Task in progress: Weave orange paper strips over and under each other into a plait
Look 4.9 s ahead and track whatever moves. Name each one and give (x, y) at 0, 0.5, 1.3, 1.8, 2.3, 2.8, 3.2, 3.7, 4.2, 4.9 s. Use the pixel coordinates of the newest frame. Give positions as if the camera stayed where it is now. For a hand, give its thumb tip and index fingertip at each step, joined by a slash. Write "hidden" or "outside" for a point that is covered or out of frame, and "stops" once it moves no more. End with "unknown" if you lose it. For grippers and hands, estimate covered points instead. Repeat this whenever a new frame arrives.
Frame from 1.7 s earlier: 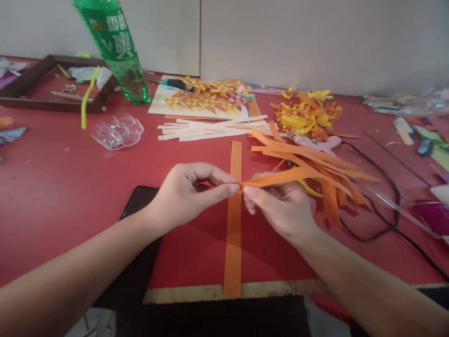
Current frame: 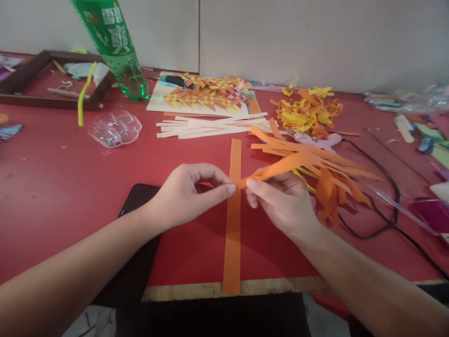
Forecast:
long folded orange paper strip: (282, 166) (278, 170) (273, 167) (284, 165) (277, 163) (268, 161) (263, 166) (262, 174) (255, 178) (245, 189)
left hand: (236, 191)/(232, 193) (239, 191)/(235, 199) (239, 188)/(232, 198) (242, 192)/(236, 201) (242, 198)/(234, 210) (243, 201)/(234, 218) (244, 204)/(242, 217) (244, 206)/(243, 217) (241, 206)/(232, 224) (242, 206)/(234, 221)
right hand: (247, 181)/(250, 184) (243, 185)/(245, 186) (250, 179)/(256, 180) (242, 187)/(245, 186) (244, 188)/(251, 191) (246, 182)/(255, 190) (243, 188)/(251, 196) (243, 191)/(253, 199) (247, 185)/(257, 193) (246, 185)/(255, 194)

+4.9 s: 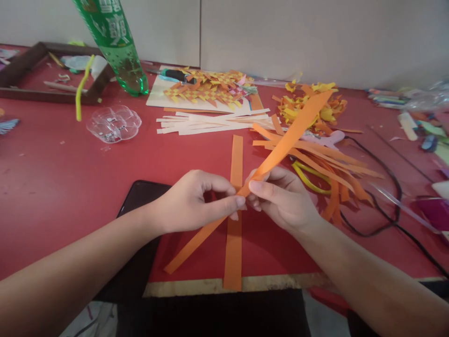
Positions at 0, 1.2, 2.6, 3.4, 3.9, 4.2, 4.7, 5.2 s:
long folded orange paper strip: (248, 186) (235, 202) (211, 228) (205, 234) (198, 242) (195, 245) (197, 240) (187, 255)
left hand: (245, 203)/(236, 219) (243, 204)/(237, 217) (239, 199)/(233, 219) (238, 202)/(239, 218) (242, 200)/(234, 215) (241, 199)/(233, 216) (240, 199)/(236, 213) (239, 198)/(227, 210)
right hand: (249, 182)/(258, 191) (244, 189)/(255, 196) (243, 184)/(252, 191) (249, 175)/(260, 187) (243, 183)/(251, 191) (245, 181)/(256, 190) (252, 173)/(264, 184) (241, 186)/(250, 190)

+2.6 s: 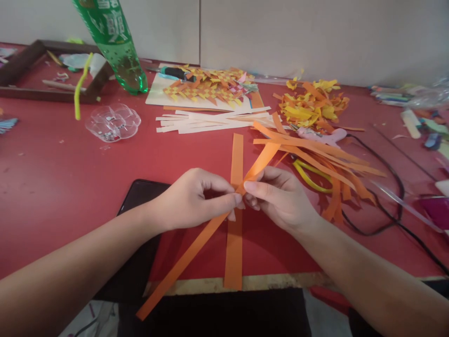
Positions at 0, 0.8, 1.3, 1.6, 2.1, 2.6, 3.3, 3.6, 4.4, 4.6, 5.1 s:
long folded orange paper strip: (211, 227) (205, 234) (198, 241) (195, 245) (197, 239) (187, 255) (271, 220) (253, 233) (290, 239) (292, 238) (283, 249)
left hand: (239, 198)/(233, 218) (238, 201)/(239, 217) (242, 199)/(234, 214) (241, 198)/(233, 216) (240, 198)/(236, 212) (240, 197)/(227, 209) (226, 158)/(219, 156) (238, 174)/(222, 172) (244, 179)/(235, 186) (243, 179)/(235, 183) (242, 193)/(239, 200)
right hand: (243, 183)/(253, 190) (249, 174)/(261, 186) (243, 182)/(252, 189) (245, 180)/(256, 189) (252, 171)/(265, 183) (241, 185)/(250, 189) (257, 160)/(244, 175) (237, 187)/(242, 192) (240, 185)/(243, 183) (242, 181)/(242, 180) (240, 185)/(245, 190)

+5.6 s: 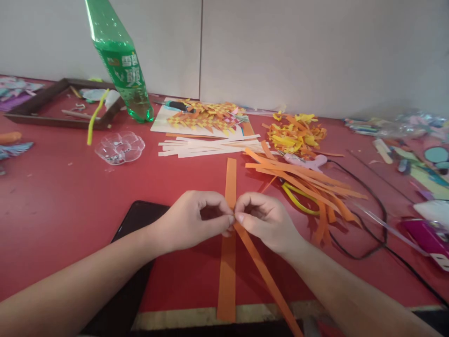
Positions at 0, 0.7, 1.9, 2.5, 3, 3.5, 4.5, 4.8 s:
long folded orange paper strip: (268, 278) (268, 268) (263, 282) (263, 272) (262, 265) (256, 246) (247, 241) (228, 213)
left hand: (234, 220)/(229, 226) (227, 198)/(222, 205) (233, 217)/(231, 224) (227, 198)/(224, 206) (221, 189)/(219, 197) (212, 173)/(208, 182) (232, 196)/(222, 205) (212, 169)/(205, 179)

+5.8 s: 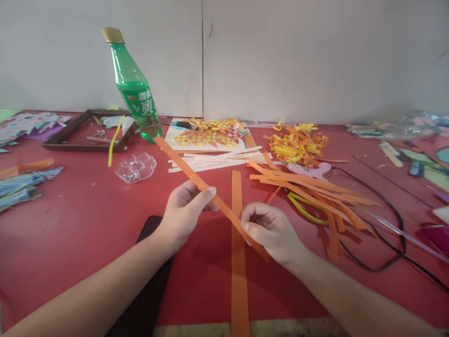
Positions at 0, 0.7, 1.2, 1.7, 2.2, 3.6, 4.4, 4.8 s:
long folded orange paper strip: (209, 194) (220, 199) (202, 187) (228, 213) (271, 249) (271, 248) (271, 274) (259, 268)
left hand: (217, 188)/(215, 196) (237, 208)/(235, 212) (212, 186)/(210, 196) (234, 213)/(230, 221) (234, 205)/(229, 202) (211, 184)/(211, 176) (236, 221)/(232, 215) (232, 203)/(229, 206)
right hand: (242, 226)/(246, 227) (241, 223)/(246, 226) (248, 221)/(252, 224) (252, 207)/(252, 218) (242, 225)/(257, 254) (245, 233)/(264, 259) (238, 229)/(237, 238) (236, 223)/(239, 226)

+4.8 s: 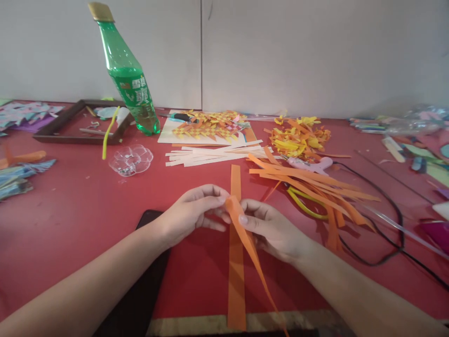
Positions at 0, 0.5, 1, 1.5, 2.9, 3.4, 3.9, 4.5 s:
long folded orange paper strip: (257, 263) (246, 268) (242, 271) (243, 271) (247, 267) (245, 267) stops
left hand: (230, 197)/(227, 200) (244, 219)/(236, 224) (238, 218)/(232, 226) (239, 217)/(233, 223) (233, 210)/(231, 219) (238, 215)/(230, 222) (238, 212)/(228, 220) (241, 220)/(231, 226)
right hand: (234, 217)/(237, 220) (236, 213)/(241, 218) (233, 216)/(241, 221) (236, 214)/(240, 220) (237, 214)/(243, 221) (238, 211)/(244, 219) stops

